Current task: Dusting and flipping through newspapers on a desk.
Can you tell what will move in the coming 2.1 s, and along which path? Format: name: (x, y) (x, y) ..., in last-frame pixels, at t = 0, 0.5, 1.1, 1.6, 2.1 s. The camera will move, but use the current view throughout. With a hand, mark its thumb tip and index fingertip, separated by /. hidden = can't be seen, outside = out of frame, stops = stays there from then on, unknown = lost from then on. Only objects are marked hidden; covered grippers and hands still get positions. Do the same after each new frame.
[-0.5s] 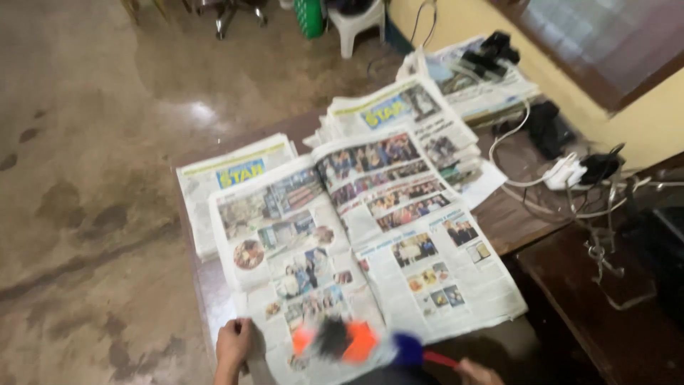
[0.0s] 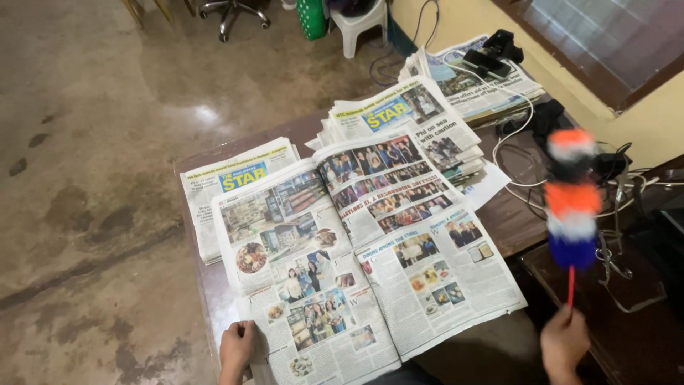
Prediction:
multicolored feather duster: (573, 214) (510, 193) stops
left hand: (251, 323)/(250, 332) (253, 321)/(252, 328) (252, 323)/(252, 330) (330, 313)/(327, 310) (351, 269)/(353, 263)
right hand: (564, 310)/(562, 317) (504, 241)/(496, 248) (491, 251)/(500, 245) (454, 267)/(455, 258) (357, 333)/(367, 309)

